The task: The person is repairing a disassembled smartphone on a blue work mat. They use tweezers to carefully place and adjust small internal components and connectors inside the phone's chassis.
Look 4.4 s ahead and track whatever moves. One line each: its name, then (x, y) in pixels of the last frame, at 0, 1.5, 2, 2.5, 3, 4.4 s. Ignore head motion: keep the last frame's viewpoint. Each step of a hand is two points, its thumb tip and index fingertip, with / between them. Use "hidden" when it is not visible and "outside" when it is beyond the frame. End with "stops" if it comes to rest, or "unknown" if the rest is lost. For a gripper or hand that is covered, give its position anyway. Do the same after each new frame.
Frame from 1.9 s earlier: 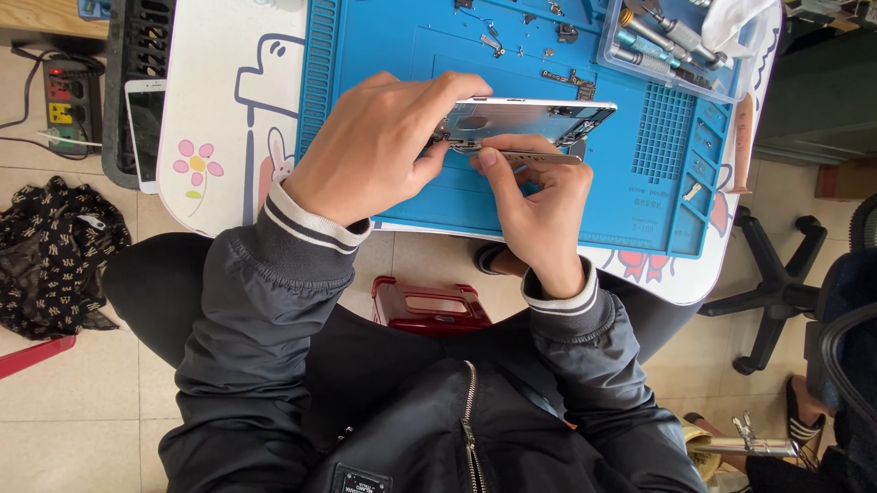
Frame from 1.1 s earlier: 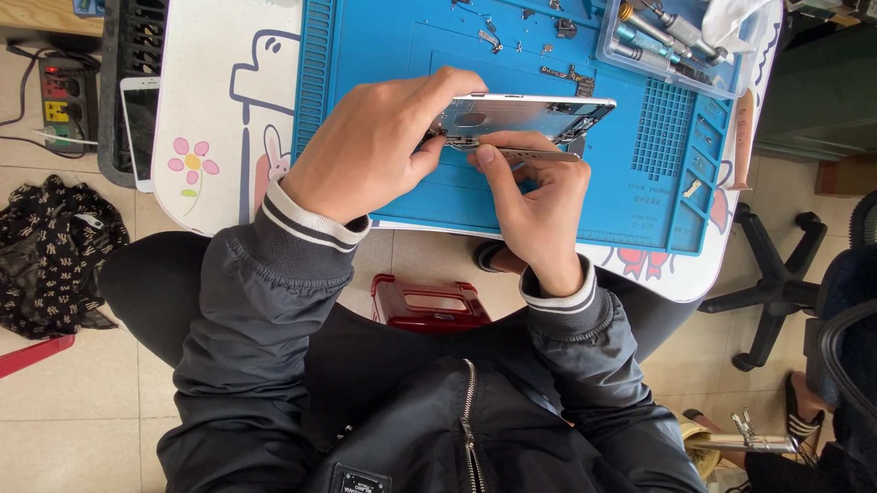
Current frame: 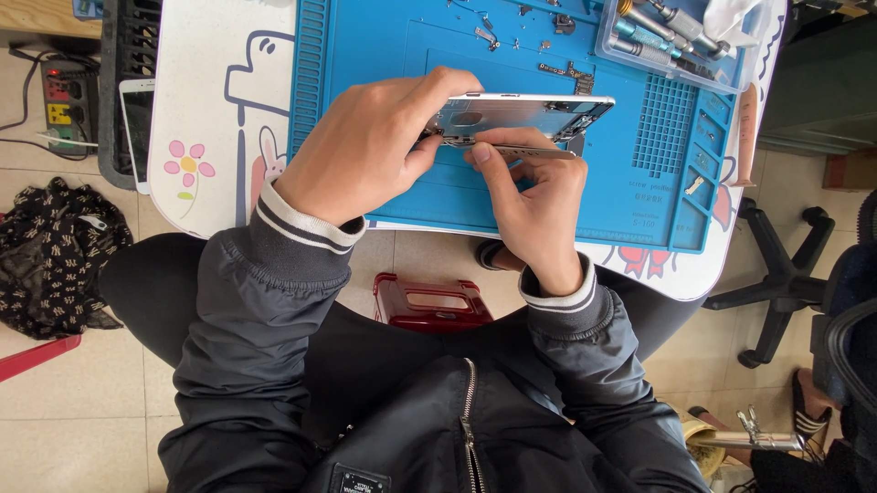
metal tweezers: (522, 151) (522, 154) (523, 145) (523, 146) (522, 150) (617, 202)
right hand: (482, 146)/(476, 179) (483, 147)/(472, 165) (478, 137)/(467, 163) (480, 138)/(468, 158) (481, 142)/(471, 156) (590, 180)/(594, 184)

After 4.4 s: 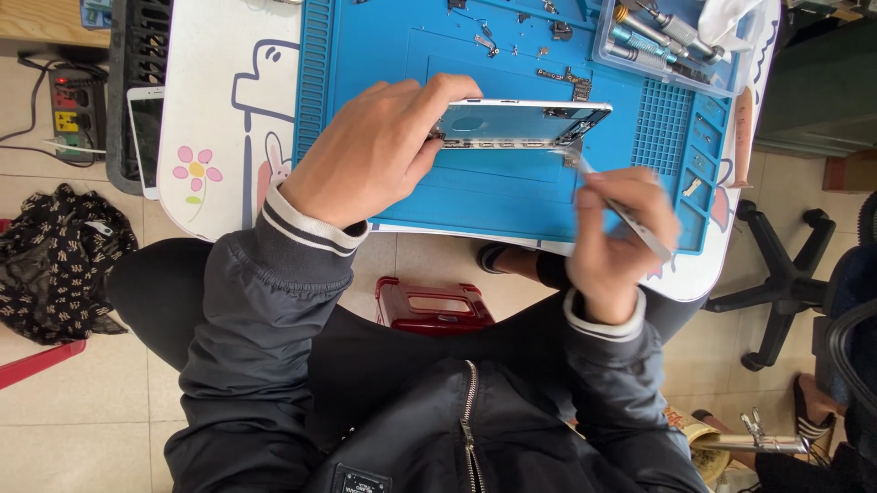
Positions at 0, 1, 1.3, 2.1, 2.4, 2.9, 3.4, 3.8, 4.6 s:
metal tweezers: (615, 205) (620, 149) stops
silver precision screwdriver: (680, 30) (680, 30) (691, 20) (479, 122) (469, 120) (470, 121) (463, 124) (457, 125) (452, 119)
left hand: (432, 136)/(469, 98) (438, 139)/(474, 93) (438, 135)/(475, 93) (437, 140)/(476, 94) (435, 139)/(475, 95) (435, 140)/(478, 92) (436, 137)/(450, 120) (438, 138)/(448, 123) (436, 136)/(442, 114)
right hand: (589, 184)/(592, 188) (704, 31)/(711, 23) (720, 26)/(730, 24) (496, 99)/(473, 62) (484, 97)/(464, 58) (482, 97)/(463, 61) (474, 88)/(449, 89) (464, 87)/(444, 89) (457, 88)/(440, 70)

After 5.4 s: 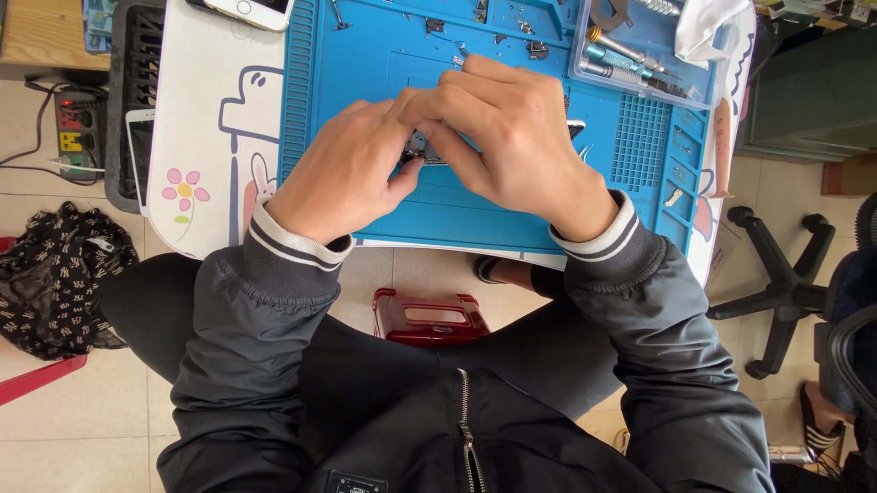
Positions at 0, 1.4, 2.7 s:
silver phone chassis: (491, 142) (493, 139) (520, 118)
silver precision screwdriver: (419, 140) (667, 9) (644, 31)
left hand: (419, 153)/(425, 125) (419, 156)/(444, 107) (456, 123)/(469, 76)
right hand: (420, 110)/(411, 118) (702, 8)/(698, 14) (467, 166)/(476, 174)

